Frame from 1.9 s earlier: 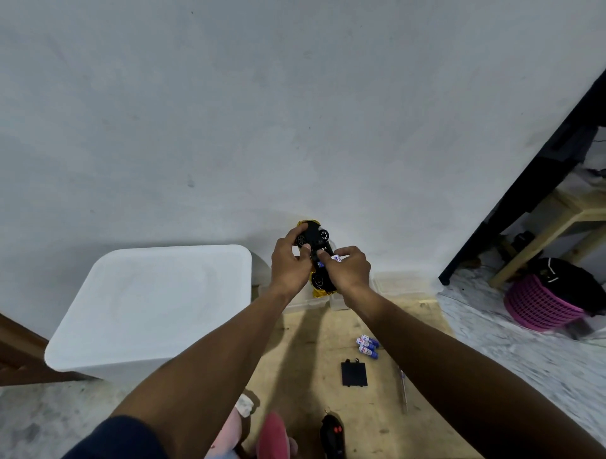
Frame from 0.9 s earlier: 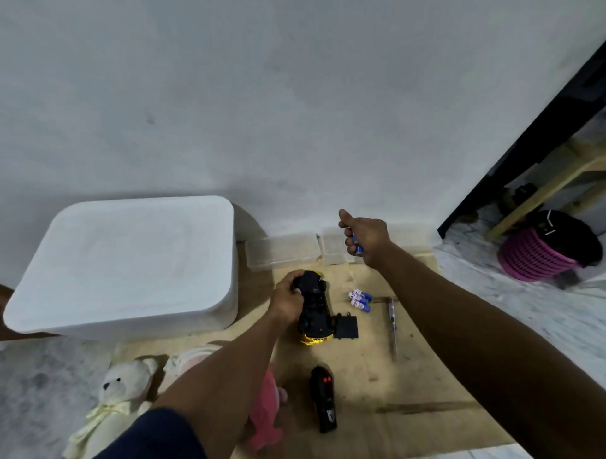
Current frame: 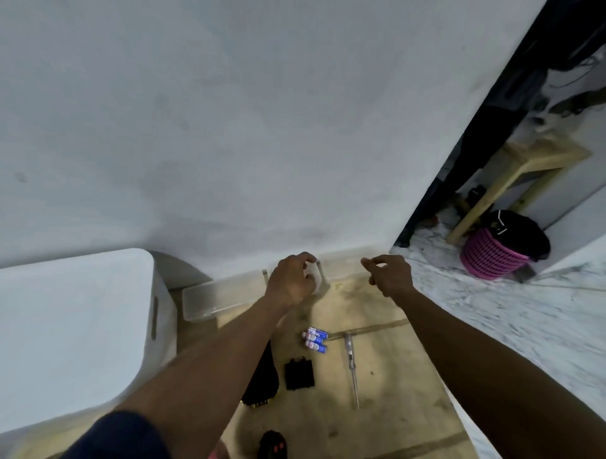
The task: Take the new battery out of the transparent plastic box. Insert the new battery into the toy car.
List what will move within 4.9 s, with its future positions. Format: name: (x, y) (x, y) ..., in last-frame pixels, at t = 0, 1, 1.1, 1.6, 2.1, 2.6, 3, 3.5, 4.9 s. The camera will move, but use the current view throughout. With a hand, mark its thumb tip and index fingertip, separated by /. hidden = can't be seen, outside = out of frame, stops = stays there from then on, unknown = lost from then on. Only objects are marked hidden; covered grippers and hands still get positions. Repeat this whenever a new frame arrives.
yellow and black toy car: (262, 377) (262, 377) (262, 377) (262, 377) (262, 377) (262, 377) (262, 377) (262, 377) (251, 347)
bunch of new blue and white batteries: (316, 340) (316, 340) (316, 340) (316, 340) (316, 340) (316, 340) (316, 340) (316, 340) (309, 325)
transparent plastic battery box: (347, 265) (370, 249) (371, 248) (369, 246) (364, 238) (372, 245) (369, 251) (364, 257) (331, 281)
left hand: (308, 276)/(316, 262) (351, 275)/(348, 257) (352, 274)/(347, 258) (349, 252)/(350, 243) (346, 245)/(352, 240) (350, 265)/(349, 253) (344, 277)/(344, 266) (340, 279)/(339, 274) (240, 320)/(245, 317)
right hand: (364, 258)/(368, 269) (378, 265)/(377, 249) (378, 264)/(374, 250) (368, 270)/(385, 268) (343, 267)/(341, 268) (373, 254)/(369, 246) (381, 276)/(372, 262) (377, 274)/(370, 264) (301, 332)/(300, 330)

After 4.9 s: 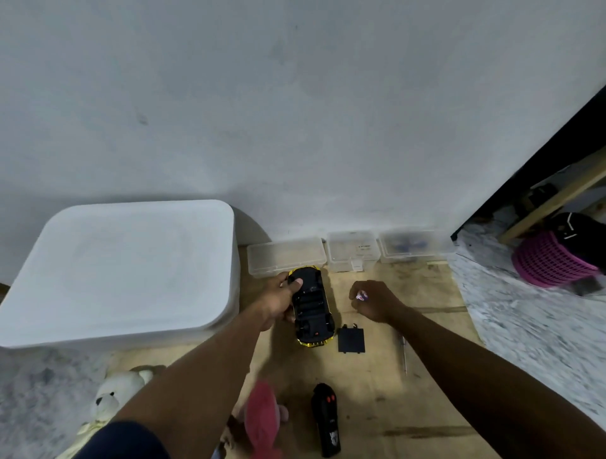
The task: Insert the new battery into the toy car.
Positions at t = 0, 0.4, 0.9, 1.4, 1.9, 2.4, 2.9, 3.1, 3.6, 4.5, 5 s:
yellow and black toy car: (311, 306) (318, 270) (316, 222) (315, 223) (316, 229) (311, 219) (309, 220) (309, 222) (308, 223) (301, 216) (300, 210)
bunch of new blue and white batteries: (362, 296) (353, 248) (327, 213) (316, 219) (315, 223) (323, 213) (316, 205) (308, 209) (304, 211) (302, 210) (302, 204)
left hand: (299, 281)/(303, 279) (305, 243)/(306, 240) (303, 194)/(304, 192) (303, 196)/(306, 192) (303, 203)/(305, 201) (298, 192)/(296, 189) (297, 191)/(295, 190) (297, 193)/(300, 193) (294, 195)/(301, 195) (285, 192)/(291, 193) (285, 186)/(287, 187)
right hand: (354, 301)/(352, 300) (342, 246)/(348, 246) (315, 201)/(333, 203) (312, 202)/(328, 216) (309, 207)/(325, 210) (335, 228)/(328, 217) (322, 211)/(317, 198) (313, 212)/(302, 199) (319, 231)/(298, 225) (311, 204)/(320, 196) (311, 209)/(316, 196)

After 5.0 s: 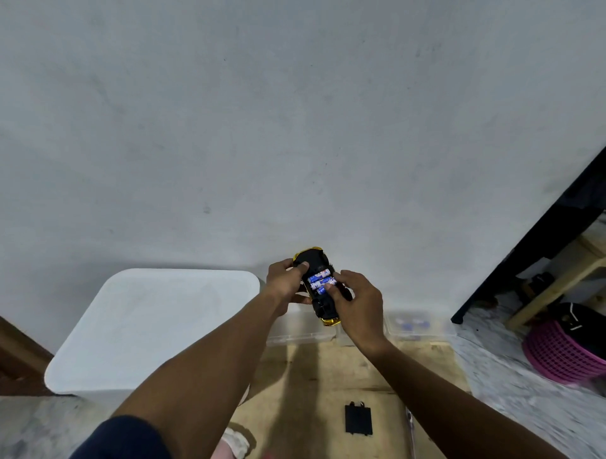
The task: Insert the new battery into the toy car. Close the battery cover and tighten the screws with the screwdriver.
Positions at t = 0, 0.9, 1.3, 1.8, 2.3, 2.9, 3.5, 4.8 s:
yellow and black toy car: (320, 286) (330, 288) (329, 293) (318, 301) (314, 290) (324, 272) (322, 264) (318, 272)
bunch of new blue and white batteries: (321, 281) (332, 286) (330, 290) (319, 298) (316, 288) hidden hidden hidden
black battery cover: (358, 419) (358, 419) (358, 419) (354, 411) (366, 288) (326, 272) (323, 263) (317, 274)
left hand: (307, 265)/(307, 265) (328, 283)/(318, 259) (320, 289)/(313, 266) (310, 297)/(304, 273) (306, 279)/(302, 257) (312, 249)/(314, 237) (306, 244)/(306, 228) (312, 263)/(312, 248)
right hand: (328, 286)/(333, 275) (339, 288)/(343, 279) (360, 398)/(355, 372) (357, 414)/(355, 397) (376, 290)/(379, 282) (337, 261)/(331, 258) (325, 255)/(321, 243) (327, 254)/(325, 252)

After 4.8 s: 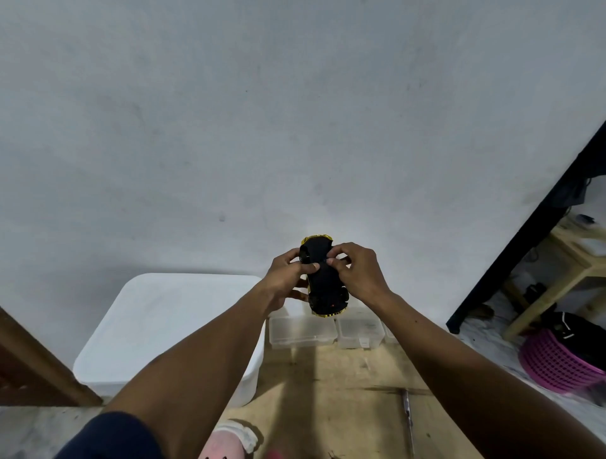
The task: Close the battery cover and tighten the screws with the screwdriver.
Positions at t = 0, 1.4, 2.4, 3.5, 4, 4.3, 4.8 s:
yellow and black toy car: (323, 275) (318, 280) (316, 282) stops
black battery cover: (324, 274) (318, 278) (316, 279) (319, 282) stops
clear-handled screwdriver: (408, 420) (408, 420) (408, 420) (363, 234) (337, 236) (335, 237) (327, 241)
left hand: (317, 267)/(317, 254) (318, 272)/(314, 255) (309, 271)/(320, 263) (320, 271)/(326, 265) (315, 272)/(318, 266) stops
right hand: (330, 259)/(329, 257) (321, 263)/(324, 259) (401, 354)/(402, 351) (367, 242)/(383, 217) (346, 242)/(358, 208) (342, 243)/(353, 209) (333, 249)/(341, 213)

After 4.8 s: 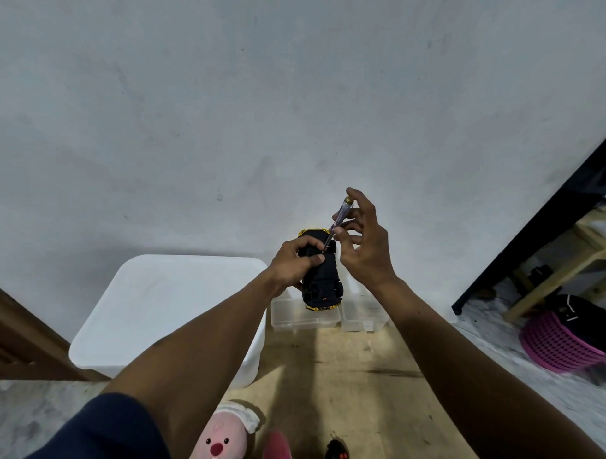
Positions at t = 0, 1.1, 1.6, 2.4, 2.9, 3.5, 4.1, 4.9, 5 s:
clear-handled screwdriver: (337, 222) (329, 228) (328, 230) (323, 220) (323, 218) (321, 214) stops
left hand: (321, 255)/(323, 249) (314, 256)/(315, 247) (310, 258)/(313, 242) (308, 253)/(311, 238) (306, 251)/(314, 239) (303, 250)/(309, 236) stops
right hand: (339, 230)/(348, 191) (337, 225)/(336, 202) (332, 222)/(336, 202) (333, 216)/(333, 191) (329, 212)/(329, 187) (326, 214)/(330, 186) (324, 210)/(325, 180) (322, 209)/(326, 178) (321, 208)/(327, 173)

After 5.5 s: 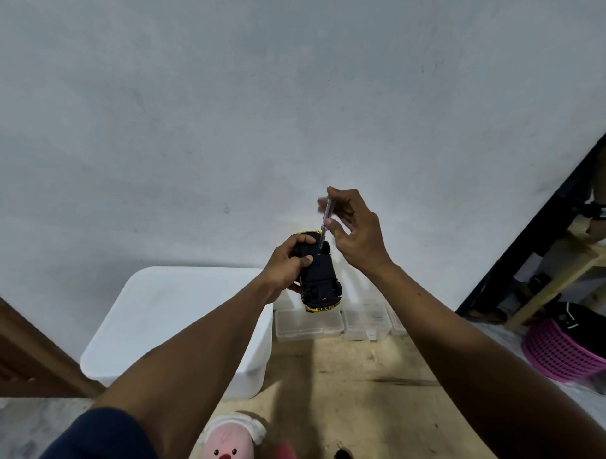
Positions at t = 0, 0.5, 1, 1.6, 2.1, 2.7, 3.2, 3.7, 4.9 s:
yellow and black toy car: (317, 272) (309, 268) (312, 267) (314, 268) (317, 267) (318, 267) (312, 264) (318, 264) (317, 259)
black battery cover: (318, 270) (310, 265) (313, 265) (315, 266) (319, 264) (320, 265) (314, 262) (319, 262) (318, 256)
left hand: (307, 258)/(315, 243) (298, 256)/(305, 241) (302, 255)/(309, 239) (303, 256)/(311, 241) (307, 254)/(316, 239) (307, 254)/(315, 238) (303, 251)/(310, 236) (307, 251)/(315, 235) (307, 246)/(313, 230)
right hand: (329, 221)/(330, 193) (331, 224)/(345, 202) (333, 219)/(337, 191) (327, 219)/(329, 191) (325, 215)/(325, 188) (328, 214)/(327, 188) (327, 214)/(334, 187) (323, 210)/(324, 183) (335, 209)/(337, 178)

